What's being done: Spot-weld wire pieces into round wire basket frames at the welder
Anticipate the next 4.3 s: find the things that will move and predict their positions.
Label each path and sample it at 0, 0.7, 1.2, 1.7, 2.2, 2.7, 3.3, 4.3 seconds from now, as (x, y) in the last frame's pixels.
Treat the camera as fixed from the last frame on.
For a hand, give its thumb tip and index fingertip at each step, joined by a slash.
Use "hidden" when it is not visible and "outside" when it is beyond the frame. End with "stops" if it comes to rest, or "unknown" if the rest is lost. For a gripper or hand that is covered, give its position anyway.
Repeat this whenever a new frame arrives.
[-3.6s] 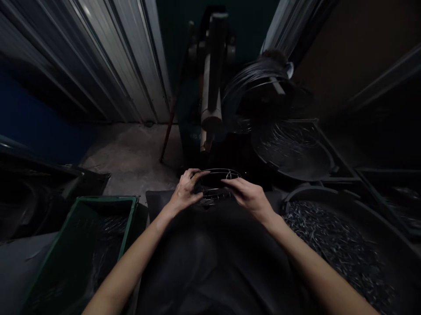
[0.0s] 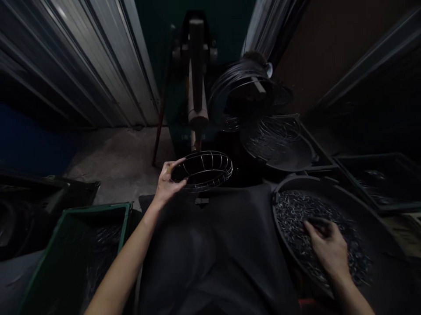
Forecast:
round wire basket frame: (203, 171) (206, 174) (204, 178) (202, 168) (200, 162) (202, 176) (208, 182) (202, 180)
left hand: (187, 178)/(184, 160) (189, 181)/(196, 163) (190, 183)/(194, 162) (187, 174)/(191, 154) (182, 172)/(181, 151) (183, 183)/(171, 164) (190, 186)/(193, 169) (186, 185)/(192, 167)
right hand: (303, 223)/(306, 221) (233, 197)/(229, 191) (211, 179)/(201, 178) (208, 170)/(198, 170) (206, 169)/(196, 169) (291, 241)/(294, 244) (261, 213)/(261, 210) (207, 186)/(199, 173)

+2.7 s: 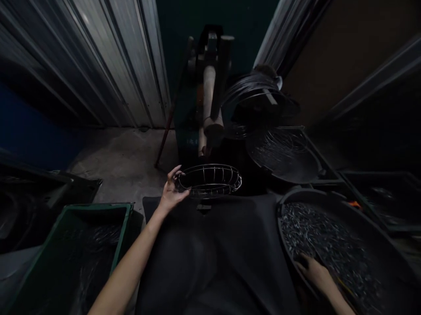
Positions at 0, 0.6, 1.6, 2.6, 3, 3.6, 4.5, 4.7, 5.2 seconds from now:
round wire basket frame: (209, 180) (215, 187) (210, 184) (216, 184) (212, 181) (209, 171) (207, 167) (208, 170) (207, 183)
left hand: (189, 186)/(179, 166) (197, 189)/(200, 173) (193, 188)/(200, 171) (198, 188)/(208, 170) (194, 185)/(199, 167) (194, 177)/(198, 160) (189, 173)/(184, 151) (191, 179)/(187, 159) (189, 188)/(186, 173)
right hand: (295, 254)/(298, 258) (267, 222)/(267, 220) (214, 191)/(208, 177) (222, 185)/(216, 181) (218, 182)/(206, 180) (216, 174)/(206, 174) (232, 181)/(225, 173) (291, 214)/(293, 212) (304, 247)/(307, 252)

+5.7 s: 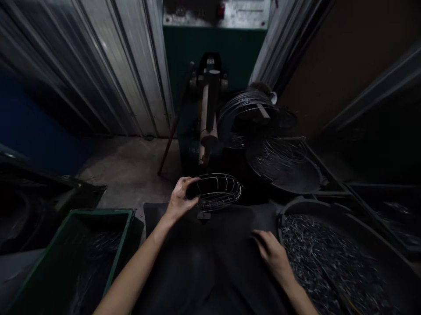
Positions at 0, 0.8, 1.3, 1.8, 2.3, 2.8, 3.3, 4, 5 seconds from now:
round wire basket frame: (214, 191) (208, 188) (207, 183) (205, 177) (205, 176) (210, 206) (215, 198) (206, 190) (206, 181)
left hand: (197, 194)/(198, 179) (195, 191)/(198, 174) (193, 187)/(197, 170) (190, 180)/(195, 164) (188, 184)/(181, 165) (195, 208)/(200, 192) (198, 203)/(202, 188) (192, 195)/(198, 178) (193, 188)/(197, 171)
right hand: (255, 236)/(249, 231) (213, 187)/(204, 185) (213, 185)/(201, 183) (209, 177)/(199, 177) (293, 233)/(292, 227) (311, 261)/(314, 266) (274, 220)/(275, 216) (213, 191)/(202, 188) (210, 183)/(203, 182)

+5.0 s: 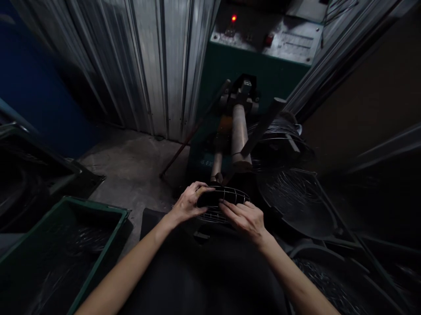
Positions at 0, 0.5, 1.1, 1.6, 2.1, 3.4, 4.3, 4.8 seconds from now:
round wire basket frame: (222, 204) (221, 203) (220, 198) (217, 197) (218, 204) (226, 222) (222, 197) (220, 196)
left hand: (205, 206)/(214, 190) (203, 206)/(212, 189) (204, 199)/(212, 183) (198, 199)/(200, 175) (194, 211)/(200, 194) (205, 226)/(220, 208) (203, 200)/(214, 183) (200, 199)/(205, 177)
right hand: (227, 207)/(219, 204) (227, 208)/(217, 205) (226, 200)/(218, 198) (252, 221)/(245, 212) outside (237, 228)/(225, 217) (229, 203)/(217, 197) (234, 205)/(223, 196)

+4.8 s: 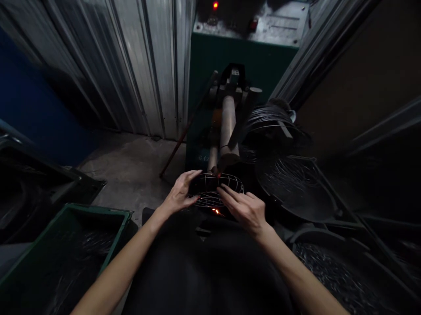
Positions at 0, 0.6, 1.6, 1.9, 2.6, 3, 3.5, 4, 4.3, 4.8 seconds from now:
round wire basket frame: (216, 190) (213, 201) (229, 212) (226, 213) (223, 201) (224, 196) (221, 192) (218, 190) (218, 192) (221, 198)
short wire piece: hidden hidden (280, 254) (226, 205) (222, 193) (221, 188) (220, 184) (218, 182) hidden hidden
left hand: (198, 194)/(201, 172) (193, 208)/(185, 184) (209, 215)/(212, 198) (208, 216)/(218, 199) (204, 205)/(213, 188) (204, 200)/(212, 184) (203, 196)/(209, 180) (201, 193)/(208, 178) (199, 195)/(205, 176) (204, 203)/(198, 179)
right hand: (230, 197)/(219, 189) (331, 282)/(325, 273) (286, 265)/(283, 255) (228, 218)/(223, 205) (225, 206)/(219, 202) (223, 201)/(218, 197) (221, 196)/(217, 192) (219, 194)/(215, 191) (218, 194)/(213, 191) (312, 307)/(306, 300)

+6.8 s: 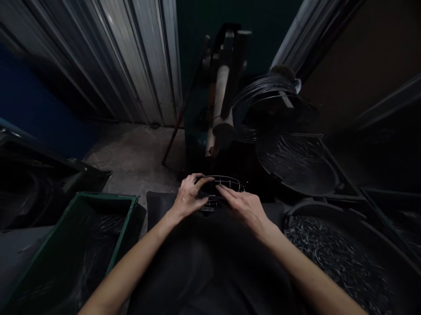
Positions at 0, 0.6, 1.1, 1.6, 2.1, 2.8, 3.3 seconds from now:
round wire basket frame: (219, 192) (215, 176) (215, 175) (211, 170) (196, 207) (174, 232) (175, 232)
left hand: (205, 196)/(213, 180) (203, 181)/(206, 165) (202, 177)/(206, 160) (198, 176)/(199, 150) (171, 219)/(182, 220) (145, 223)/(152, 217) (164, 210)/(179, 205)
right hand: (226, 198)/(216, 188) (221, 180)/(211, 176) (222, 178)/(207, 170) (222, 175)/(207, 169) (253, 199)/(253, 196) (190, 196)/(191, 195) (203, 181)/(202, 181)

